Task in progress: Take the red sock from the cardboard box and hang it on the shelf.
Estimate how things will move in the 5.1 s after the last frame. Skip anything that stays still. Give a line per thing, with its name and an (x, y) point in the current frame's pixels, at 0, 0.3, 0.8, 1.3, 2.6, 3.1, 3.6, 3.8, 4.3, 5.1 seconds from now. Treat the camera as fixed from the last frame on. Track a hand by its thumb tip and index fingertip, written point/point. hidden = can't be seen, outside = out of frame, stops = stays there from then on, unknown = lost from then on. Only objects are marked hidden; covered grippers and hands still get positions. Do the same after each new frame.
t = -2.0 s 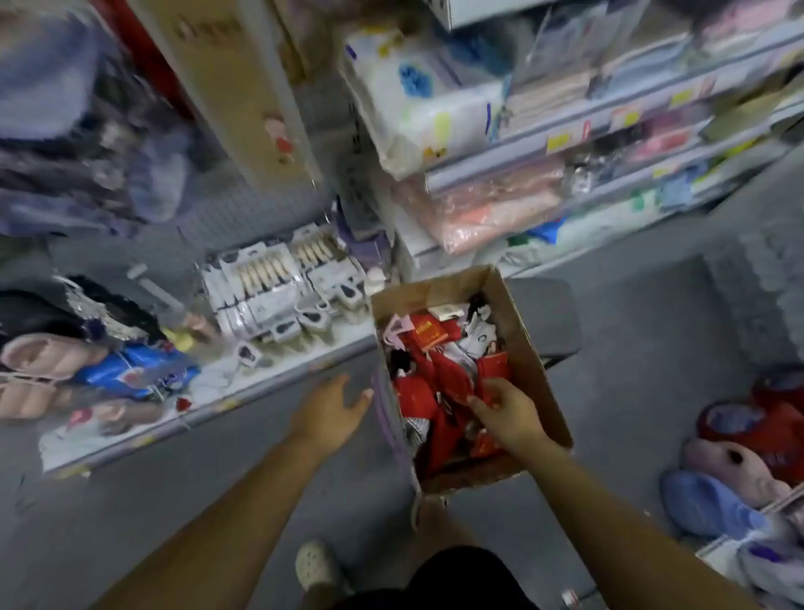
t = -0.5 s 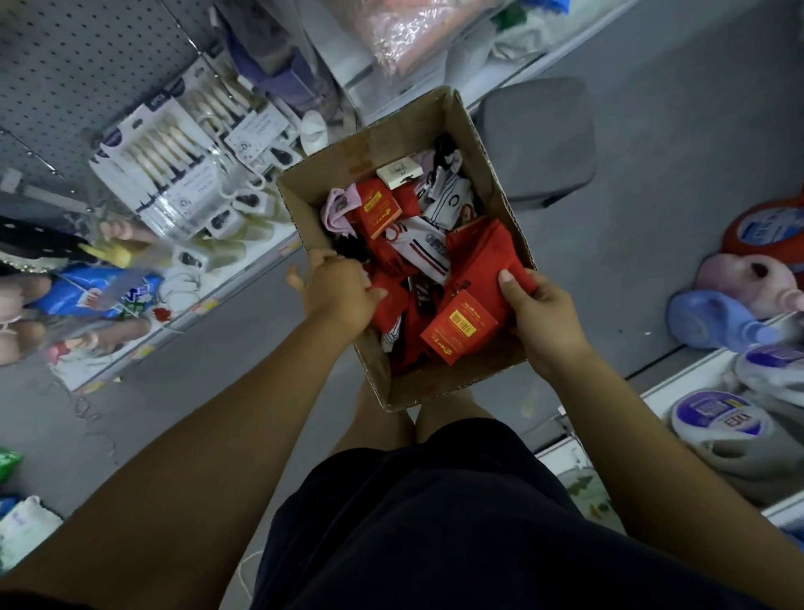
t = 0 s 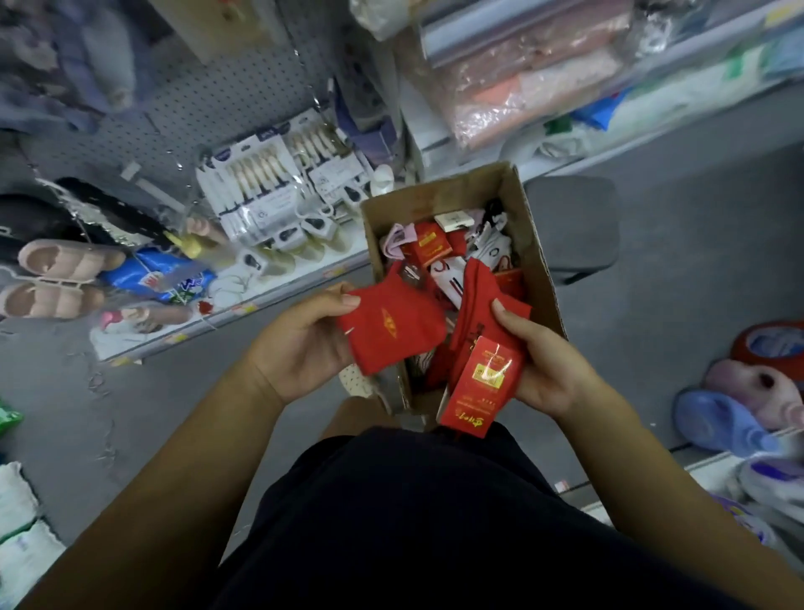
red socks with dark ZL tag: (392, 322) (214, 388) outside outside hidden hidden hidden hidden hidden hidden
red socks with gold emblem and round sticker: (484, 346) (373, 334) outside outside outside hidden hidden hidden outside outside
left hand: (366, 305)/(358, 304) (178, 386)/(180, 370) outside outside unknown
right hand: (489, 307)/(467, 314) (372, 288)/(342, 297) outside outside unknown

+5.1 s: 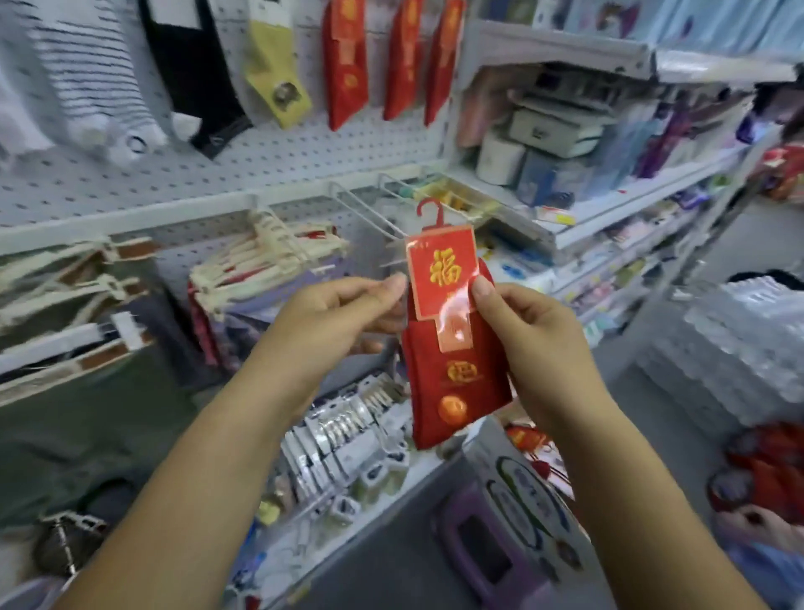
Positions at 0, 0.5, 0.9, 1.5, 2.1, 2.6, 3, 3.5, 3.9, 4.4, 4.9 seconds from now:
red socks with gold emblem and round sticker: (452, 340) (453, 258) (439, 211) (367, 60) (354, 59) stops
plain red socks with red Fu tag: hidden hidden hidden hidden hidden hidden hidden (528, 438) (528, 438) (528, 438) (580, 440)
left hand: (398, 278)/(407, 302) (437, 200)/(433, 208) (402, 142)/(402, 157) outside outside (409, 10)/outside (456, 215)/(446, 198) (513, 446)/(486, 421) (525, 442)/(504, 423) (520, 438)/(500, 418) (558, 432)/(541, 442)
right hand: (476, 285)/(460, 305) (476, 208)/(471, 201) (458, 159)/(466, 139) (398, 3)/outside (379, 40)/outside (414, 97)/(414, 69) (508, 251)/(512, 225) (605, 476)/(610, 468) (572, 454)/(576, 465) (539, 435)/(543, 443) (613, 453)/(609, 455)

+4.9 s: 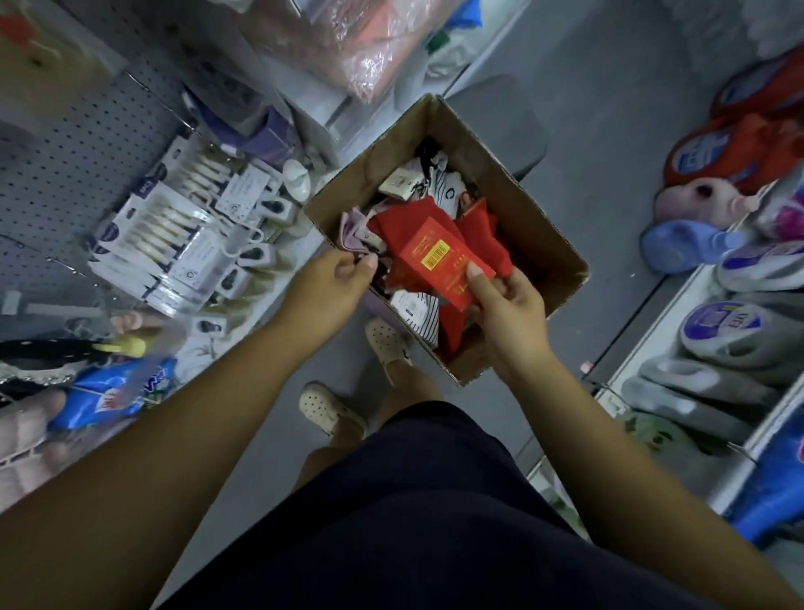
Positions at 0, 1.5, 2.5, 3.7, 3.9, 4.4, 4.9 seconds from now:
plain red socks with red Fu tag: (481, 241) outside hidden hidden hidden hidden hidden
plain red socks with red Fu tag: (427, 249) outside outside hidden hidden hidden hidden
left hand: (377, 257)/(365, 265) outside outside unknown
right hand: (471, 269)/(472, 263) outside outside unknown

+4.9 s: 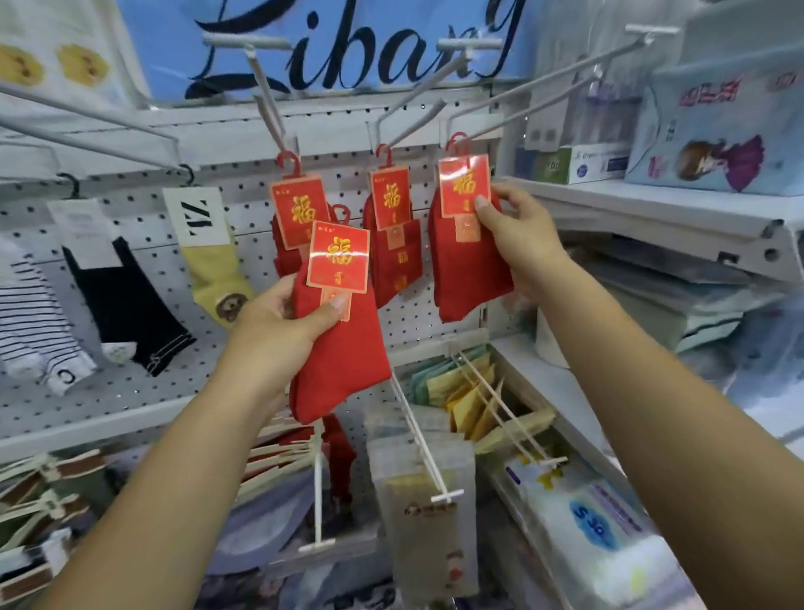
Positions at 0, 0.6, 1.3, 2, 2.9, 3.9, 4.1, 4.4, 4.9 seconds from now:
plain red socks with red Fu tag: (467, 239) (493, 183) (493, 183) (493, 183) (493, 183) hidden hidden hidden hidden
plain red socks with red Fu tag: (337, 321) (435, 287) (482, 241) (470, 231) (362, 327) hidden hidden hidden hidden
left hand: (345, 293)/(339, 274) (442, 272)/(435, 251) (425, 162)/(401, 146) (417, 180)/(399, 129) outside/(235, 565) outside outside outside outside
right hand: (480, 196)/(478, 188) (513, 217)/(522, 193) (510, 183)/(522, 140) (473, 188)/(482, 143) outside/(409, 546) outside outside outside outside

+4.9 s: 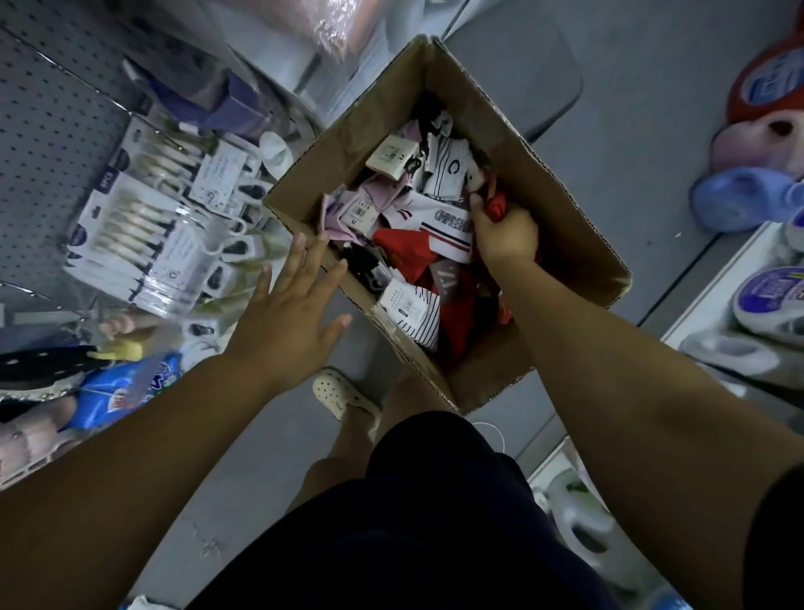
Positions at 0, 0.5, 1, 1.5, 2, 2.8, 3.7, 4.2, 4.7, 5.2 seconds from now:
red Fu socks with round sticker: (496, 208) (463, 268) (282, 347) outside outside outside outside hidden hidden hidden
red Fu socks with gold character: hidden (505, 309) (370, 340) (7, 583) outside outside outside hidden hidden hidden
left hand: (347, 312)/(340, 258) (377, 273)/(360, 234) (265, 352)/(267, 328) outside outside outside outside unknown
right hand: (473, 195)/(480, 219) (510, 227)/(493, 236) (402, 272)/(363, 289) outside/(37, 449) outside outside outside unknown

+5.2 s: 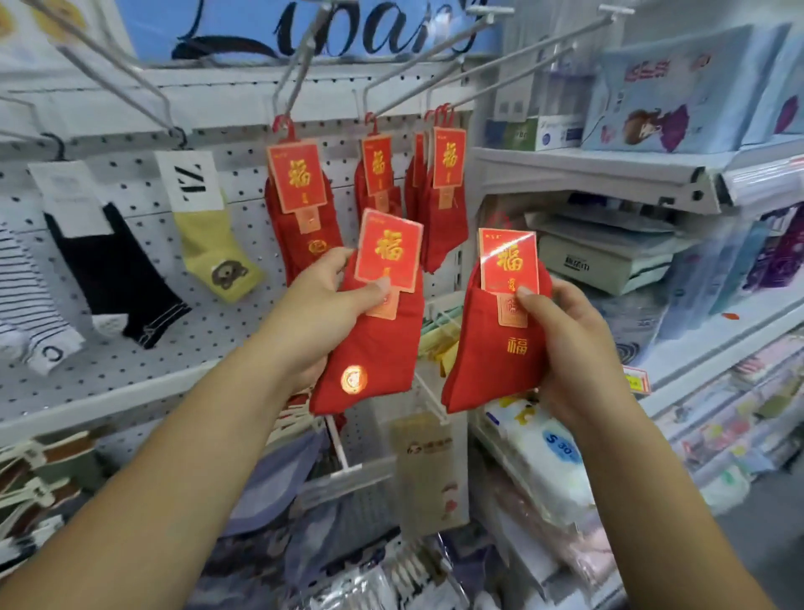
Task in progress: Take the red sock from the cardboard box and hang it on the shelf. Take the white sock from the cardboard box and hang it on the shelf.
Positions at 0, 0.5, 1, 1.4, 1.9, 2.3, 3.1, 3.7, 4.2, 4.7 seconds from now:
red Fu socks with round sticker: (374, 314) (461, 196) (437, 205) (437, 212) (464, 197) (464, 197) (464, 197) (464, 197) (464, 197) hidden
red Fu socks with gold character: (500, 323) (550, 282) (562, 281) (537, 290) (442, 299) (410, 240) (388, 214) (386, 221) (386, 221) hidden
left hand: (390, 285)/(389, 264) (485, 162)/(485, 152) (464, 165)/(460, 154) (458, 183)/(449, 193) (306, 212)/(296, 216) (316, 146)/(291, 116) (322, 148)/(294, 112) (295, 328)/(282, 288) outside outside
right hand: (518, 290)/(518, 277) (579, 239)/(580, 228) (590, 237)/(590, 223) (561, 246)/(561, 232) (448, 260)/(450, 245) (422, 202)/(426, 190) (400, 183)/(404, 178) (412, 306)/(421, 297) outside outside

